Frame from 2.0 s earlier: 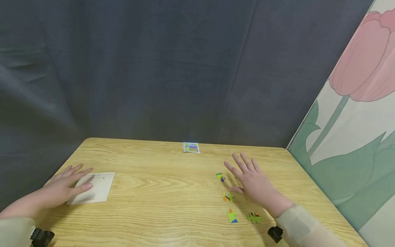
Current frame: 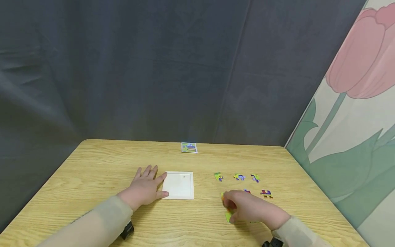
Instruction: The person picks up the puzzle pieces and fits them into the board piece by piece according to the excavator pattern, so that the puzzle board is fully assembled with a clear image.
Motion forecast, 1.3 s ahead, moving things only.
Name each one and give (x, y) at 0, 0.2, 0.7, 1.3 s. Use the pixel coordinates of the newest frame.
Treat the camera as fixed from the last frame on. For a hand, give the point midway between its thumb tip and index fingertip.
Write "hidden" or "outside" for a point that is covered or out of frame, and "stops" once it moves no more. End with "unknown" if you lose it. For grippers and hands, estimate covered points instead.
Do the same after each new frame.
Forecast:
green corner puzzle piece with blue patch: (229, 216) (229, 216) (230, 216) (200, 204)
right hand: (233, 216) (234, 216) (233, 215) (206, 199)

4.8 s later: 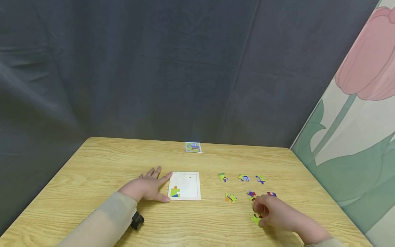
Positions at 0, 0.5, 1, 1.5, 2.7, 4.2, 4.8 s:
green edge puzzle piece with black and orange marks: (257, 219) (257, 219) (258, 219) (247, 213) (190, 189) (183, 193) (183, 193)
right hand: (263, 220) (264, 221) (264, 217) (254, 209) (197, 186) (189, 191) (188, 191)

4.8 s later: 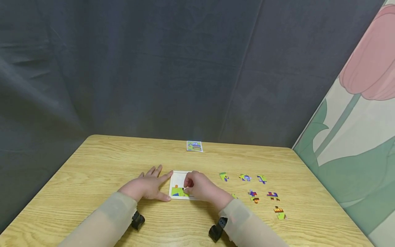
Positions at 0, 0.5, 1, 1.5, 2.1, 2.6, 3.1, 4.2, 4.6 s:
green corner puzzle piece with orange track: (280, 213) (280, 213) (280, 213) (280, 213) (280, 213) (281, 213) (281, 213) (260, 207) (240, 201)
right hand: (189, 190) (197, 189) (236, 186) (281, 202) (284, 213) (286, 215) (284, 214) (266, 200) (245, 195)

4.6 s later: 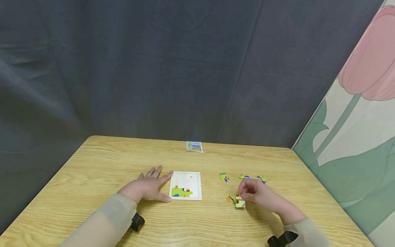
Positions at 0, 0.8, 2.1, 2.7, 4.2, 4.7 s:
green corner puzzle piece with orange track: (240, 202) (203, 193) (194, 192) stops
right hand: (245, 196) (208, 186) (199, 187) (198, 188) (231, 188) (239, 197)

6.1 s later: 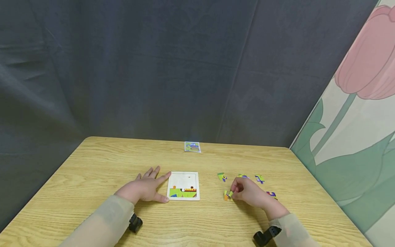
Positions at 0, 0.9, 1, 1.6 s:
green puzzle piece with orange patch: (228, 195) (216, 189) (213, 188) (193, 183)
right hand: (237, 194) (224, 186) (221, 185) (202, 180)

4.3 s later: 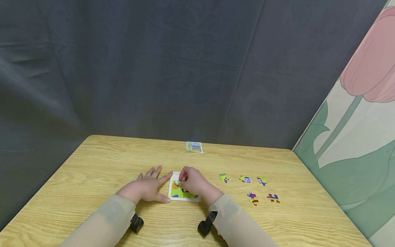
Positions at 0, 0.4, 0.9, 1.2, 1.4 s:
right hand: (184, 183) (183, 184) (183, 184) (183, 181) (189, 174)

